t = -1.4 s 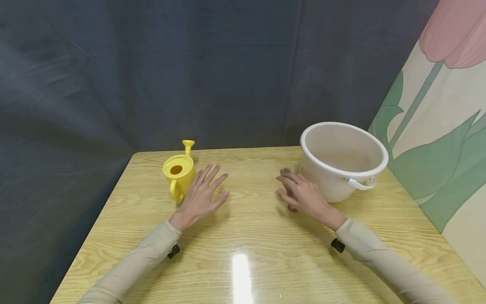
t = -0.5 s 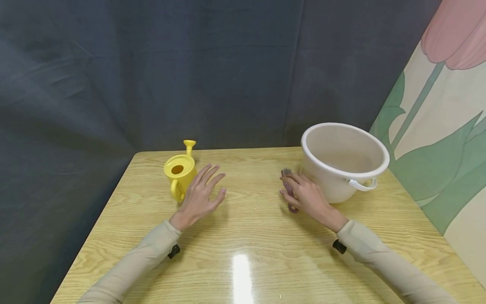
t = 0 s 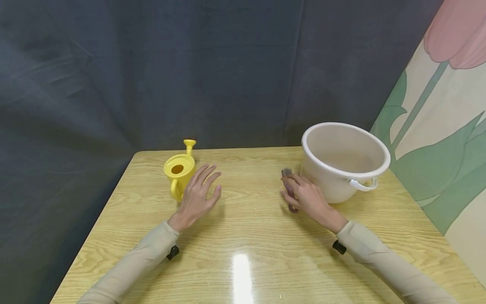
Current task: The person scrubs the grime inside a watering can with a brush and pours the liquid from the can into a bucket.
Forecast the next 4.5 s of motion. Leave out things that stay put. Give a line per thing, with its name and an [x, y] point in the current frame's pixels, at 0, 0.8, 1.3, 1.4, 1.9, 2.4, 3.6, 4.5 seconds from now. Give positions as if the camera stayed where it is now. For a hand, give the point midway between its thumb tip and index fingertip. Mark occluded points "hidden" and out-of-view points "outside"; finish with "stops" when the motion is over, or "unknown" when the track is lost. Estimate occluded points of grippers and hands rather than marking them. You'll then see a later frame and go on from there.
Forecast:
left hand: [226, 179] [217, 175] [209, 174] [207, 173] [200, 172] [193, 172] [181, 179] [180, 182]
right hand: [287, 185] [292, 189] [295, 192] [295, 192] [297, 195] [297, 197] [298, 201] [299, 202]

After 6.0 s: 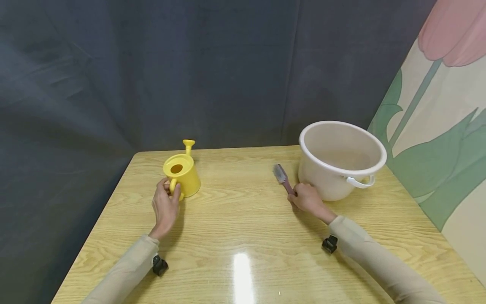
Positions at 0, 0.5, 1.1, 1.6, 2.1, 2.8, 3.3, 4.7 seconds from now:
yellow watering can: [183, 174] [181, 174] [181, 174] [181, 174] [181, 174] [182, 175] [185, 174] [204, 171]
brown-handled scrub brush: [288, 186] [287, 182] [288, 181] [288, 181] [287, 181] [287, 178] [285, 175] [282, 173]
left hand: [178, 181] [175, 179] [174, 177] [175, 176] [176, 177] [175, 175] [177, 173] [198, 170]
right hand: [297, 199] [297, 196] [298, 195] [299, 196] [298, 196] [296, 194] [299, 187] [295, 183]

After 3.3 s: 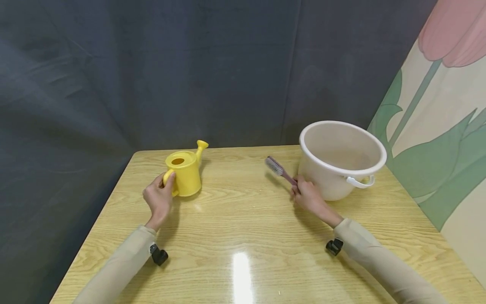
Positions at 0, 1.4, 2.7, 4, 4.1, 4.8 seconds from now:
yellow watering can: [185, 173] [204, 170] [225, 169] [237, 171] stops
brown-handled scrub brush: [286, 175] [283, 173] [283, 169] [277, 169] stops
left hand: [177, 173] [198, 169] [220, 168] [233, 170] [233, 171] [235, 174]
right hand: [299, 187] [295, 183] [295, 178] [291, 178] stops

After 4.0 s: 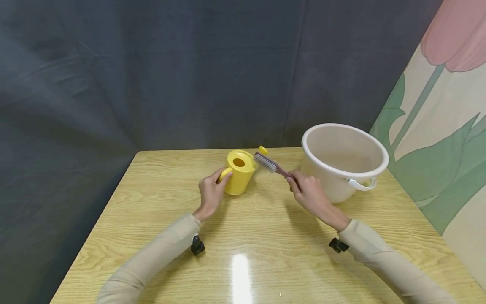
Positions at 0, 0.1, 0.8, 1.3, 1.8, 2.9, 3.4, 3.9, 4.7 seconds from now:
yellow watering can: [239, 172] [239, 173] [241, 175] [243, 175] [244, 176] [248, 176] stops
brown-handled scrub brush: [279, 171] [279, 171] [276, 172] [274, 171] [271, 171] [267, 167] [262, 168] stops
left hand: [235, 171] [235, 172] [237, 175] [240, 175] [241, 176] [244, 178] stops
right hand: [293, 180] [292, 180] [290, 181] [289, 178] [286, 174] [278, 164] [270, 165] [263, 169] [265, 162]

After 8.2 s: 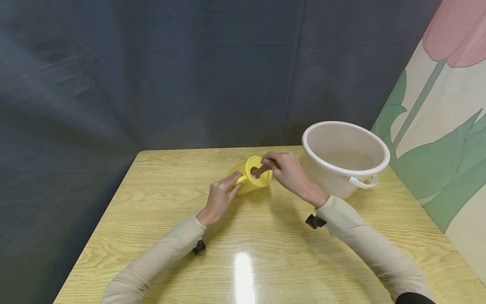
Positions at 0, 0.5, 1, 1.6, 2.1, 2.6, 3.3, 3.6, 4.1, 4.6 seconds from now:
right hand: [267, 162] [260, 170] [268, 161] [261, 174] [266, 166] [262, 175] [265, 173] [265, 176] [269, 171] [264, 177]

